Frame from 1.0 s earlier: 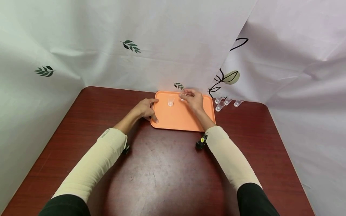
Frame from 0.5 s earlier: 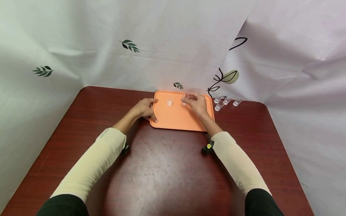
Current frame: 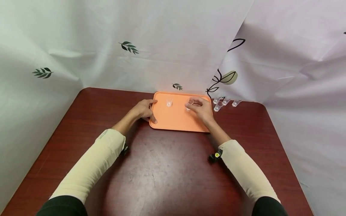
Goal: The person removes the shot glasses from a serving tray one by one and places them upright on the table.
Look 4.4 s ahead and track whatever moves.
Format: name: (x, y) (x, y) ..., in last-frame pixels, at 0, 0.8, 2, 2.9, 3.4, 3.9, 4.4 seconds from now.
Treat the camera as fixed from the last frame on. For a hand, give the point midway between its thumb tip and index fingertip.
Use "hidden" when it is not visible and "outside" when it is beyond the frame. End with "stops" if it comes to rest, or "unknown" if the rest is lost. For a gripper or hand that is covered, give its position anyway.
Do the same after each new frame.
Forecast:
clear shot glass: (190, 104) (202, 112) (223, 116) (228, 109) stops
right hand: (186, 101) (199, 109) (221, 111) (227, 105) (226, 105) (230, 109) (228, 116)

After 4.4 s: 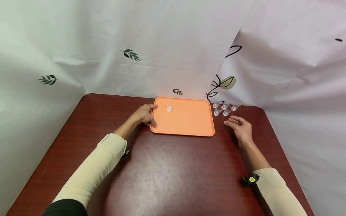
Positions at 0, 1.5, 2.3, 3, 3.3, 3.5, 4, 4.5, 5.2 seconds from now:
clear shot glass: (170, 108) (170, 108) (170, 108) (170, 108) (170, 108) (170, 108) (170, 108) (170, 107) (183, 113)
right hand: (227, 119) (198, 115) (186, 112) (182, 109) (180, 108) (177, 107) (168, 105) (166, 105) (180, 109)

